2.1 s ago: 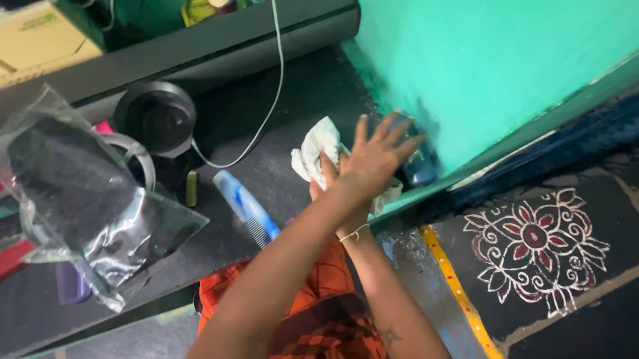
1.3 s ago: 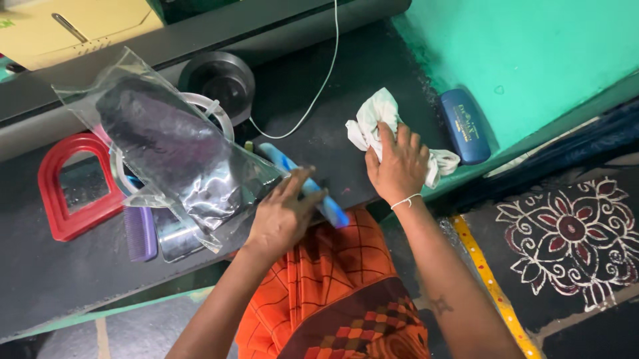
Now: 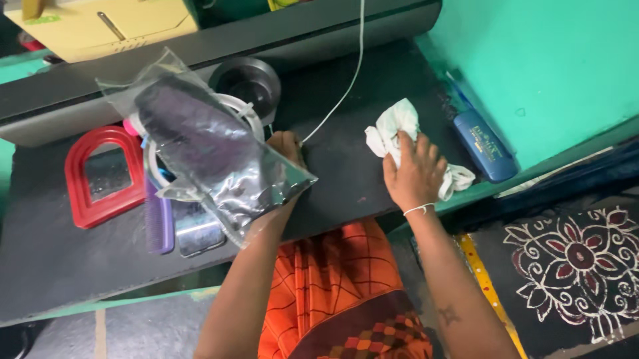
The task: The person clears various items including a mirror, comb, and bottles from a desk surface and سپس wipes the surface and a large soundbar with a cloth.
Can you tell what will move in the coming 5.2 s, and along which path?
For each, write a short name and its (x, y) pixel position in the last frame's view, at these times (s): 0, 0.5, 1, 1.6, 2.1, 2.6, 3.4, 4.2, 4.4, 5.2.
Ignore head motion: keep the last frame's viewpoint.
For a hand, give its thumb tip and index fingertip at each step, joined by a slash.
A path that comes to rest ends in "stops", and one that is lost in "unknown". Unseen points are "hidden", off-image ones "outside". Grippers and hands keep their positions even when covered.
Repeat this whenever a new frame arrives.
white cloth: (401, 135) (397, 133) (419, 153) (382, 114) (434, 60) (387, 68) (399, 87) (422, 146) (319, 163) (348, 81)
white charging cable: (354, 78) (320, 76) (298, 45) stops
left hand: (291, 153)/(286, 151) (292, 161)/(285, 150) (296, 155)/(282, 133) (294, 154)/(271, 119) (297, 157)/(274, 114) (290, 154)/(263, 111) (303, 162)/(275, 121) (304, 164)/(281, 132) (304, 164)/(283, 134) (309, 169)/(295, 144)
right hand: (387, 160)/(402, 134) (378, 153)/(393, 128) (399, 178)/(409, 150) (363, 131)/(366, 103) (420, 64)/(435, 44) (393, 69)/(399, 50) (402, 88)/(407, 61) (407, 170)/(417, 142) (329, 176)/(326, 149) (358, 79)/(360, 55)

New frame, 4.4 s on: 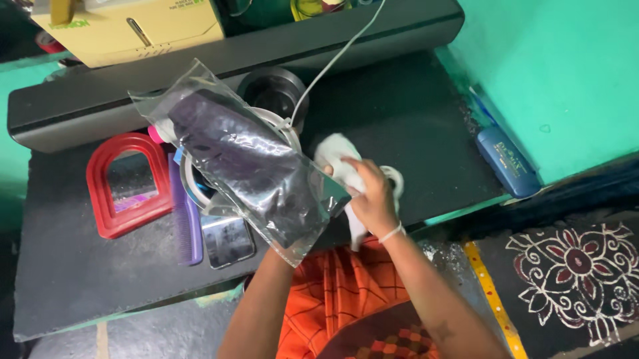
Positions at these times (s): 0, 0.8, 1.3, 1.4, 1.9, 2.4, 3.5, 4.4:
white cloth: (347, 175) (373, 89) outside (352, 29) (428, 104) (413, 156) (399, 181) (405, 175)
clear plastic bag with black item: (243, 162) (243, 162) (243, 162) (243, 162) (243, 162) (243, 162) (261, 151) (546, 61)
black steel tumbler with blue strap: (238, 164) (238, 164) (238, 164) (238, 164) (238, 164) (238, 164) (239, 166) (473, 82)
left hand: (340, 178)/(322, 148) (346, 184)/(334, 159) (347, 171)/(334, 151) (346, 164)/(333, 145) (351, 166)/(340, 151) (290, 238)/(282, 224) (264, 200)/(238, 191) (493, 112)/(473, 86)
right hand: (357, 187)/(355, 160) (384, 89)/(386, 65) (396, 21)/outside (357, 52)/(353, 27) (414, 126)/(419, 96) (412, 175)/(409, 146) (388, 179)/(398, 152) (400, 178)/(405, 153)

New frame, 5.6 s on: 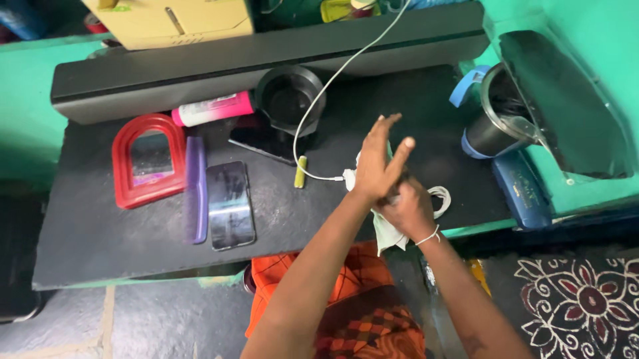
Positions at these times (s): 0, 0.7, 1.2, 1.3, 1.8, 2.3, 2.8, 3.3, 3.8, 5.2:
white cloth: (389, 209) (396, 195) (396, 195) (396, 195) (396, 195) (389, 183) (310, 166) (306, 217) (340, 152) (324, 190)
black smartphone with light edge: (231, 205) (231, 205) (232, 207) (238, 207) (246, 223) (293, 204) (295, 185) (296, 173) (339, 224) (460, 180)
left hand: (412, 143)/(398, 115) (166, 220)/(148, 211) (227, 221)/(204, 205) (223, 218)/(208, 204) (213, 219)/(254, 203) (257, 193)/(301, 178) (318, 203)/(344, 193) (285, 189)/(309, 182) (312, 214)/(352, 210) (493, 179)/(445, 166)
right hand: (372, 197)/(387, 173) (252, 235)/(252, 203) (243, 233)/(249, 194) (245, 224)/(257, 189) (289, 236)/(283, 210) (383, 198)/(402, 177) (310, 200)/(313, 169) (304, 263)/(307, 227) (351, 166)/(354, 146) (305, 217)/(314, 185)

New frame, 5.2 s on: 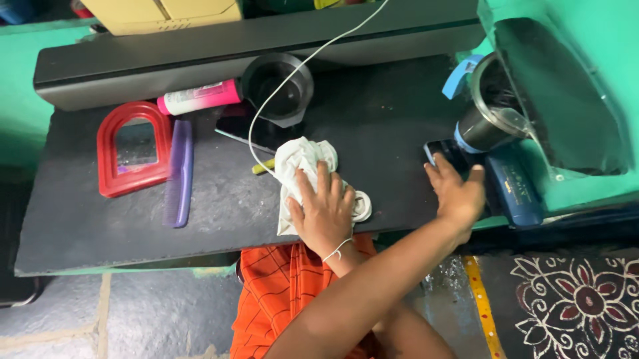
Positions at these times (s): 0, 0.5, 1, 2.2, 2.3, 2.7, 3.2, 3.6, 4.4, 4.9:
white cloth: (308, 175) (302, 173) (357, 164) (367, 173) (367, 173) (367, 173) (367, 173) (367, 173) (356, 160) (359, 155)
black smartphone with light edge: (449, 168) (458, 180) stops
small yellow-green lighter: (264, 167) (264, 167) (264, 167) (281, 208) (287, 206) (303, 201) (296, 201) (451, 80) hidden hidden
left hand: (481, 166)/(435, 153) (474, 177)/(459, 151) (245, 173)/(240, 162) (294, 210)/(294, 196) (300, 210)/(301, 196) (290, 207)/(284, 185) (253, 184)/(228, 164) (256, 182)/(226, 162) (256, 185)/(224, 163) (291, 136)/(290, 104)
right hand: (289, 202)/(299, 170) (293, 202)/(299, 172) (362, 173)/(373, 151) (306, 220)/(304, 195) (316, 209)/(312, 196) (325, 208)/(326, 194) (316, 206)/(317, 202) (465, 115)/(473, 109) (340, 174)/(348, 149) (341, 169)/(349, 146)

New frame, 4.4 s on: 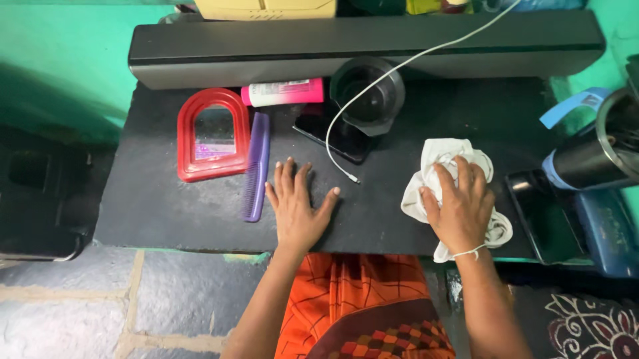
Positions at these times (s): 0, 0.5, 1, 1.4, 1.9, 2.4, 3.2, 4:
white cloth: (449, 184) (453, 180) (454, 185) (457, 186) (458, 183) (465, 180) (459, 183) (458, 182)
black plastic bowl: (366, 94) (367, 92) (274, 139) (261, 165) outside outside stops
left hand: (336, 193)/(307, 166) (376, 147)/(383, 116) (232, 150)/(240, 140) (227, 176)/(225, 167) outside outside (339, 165)/(363, 128) (337, 163)/(355, 127)
right hand: (423, 195)/(435, 170) (424, 189)/(436, 167) (424, 191)/(437, 169) (423, 190)/(437, 167) (427, 189)/(441, 167) (430, 189)/(448, 165) (428, 188)/(441, 166) (426, 190)/(440, 167)

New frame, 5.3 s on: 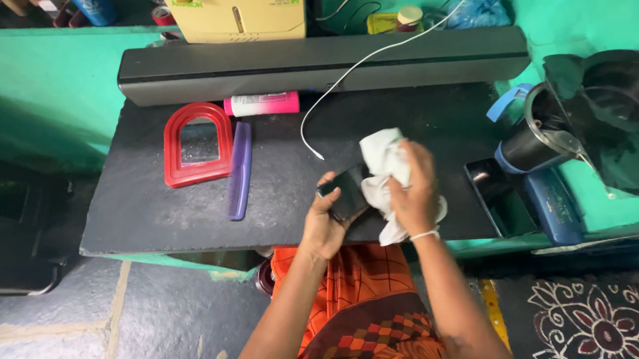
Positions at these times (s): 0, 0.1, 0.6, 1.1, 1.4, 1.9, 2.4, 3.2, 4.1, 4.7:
white cloth: (389, 179) (376, 178) (384, 166) (387, 163) (388, 203) (345, 188) (377, 170) (378, 186) stops
black smartphone with blue back: (346, 193) (344, 197) (350, 194) (346, 195) (375, 191) (321, 185) (333, 196) (499, 197) stops
left hand: (338, 189)/(334, 172) (332, 188)/(338, 174) (329, 184)/(344, 172) (319, 187)/(337, 175) (343, 180)/(334, 174) (299, 184)/(351, 171) (281, 192)/(337, 167) (494, 190)/(483, 194) (490, 194)/(467, 198) (281, 126)/(267, 106)
right hand: (393, 178)/(400, 146) (369, 189)/(371, 158) (373, 173)/(379, 145) (382, 172)/(391, 145) (378, 189)/(372, 176) (336, 206)/(350, 178) (378, 175)/(385, 146) (357, 200)/(368, 173) (358, 207)/(367, 179) (357, 201)/(365, 174)

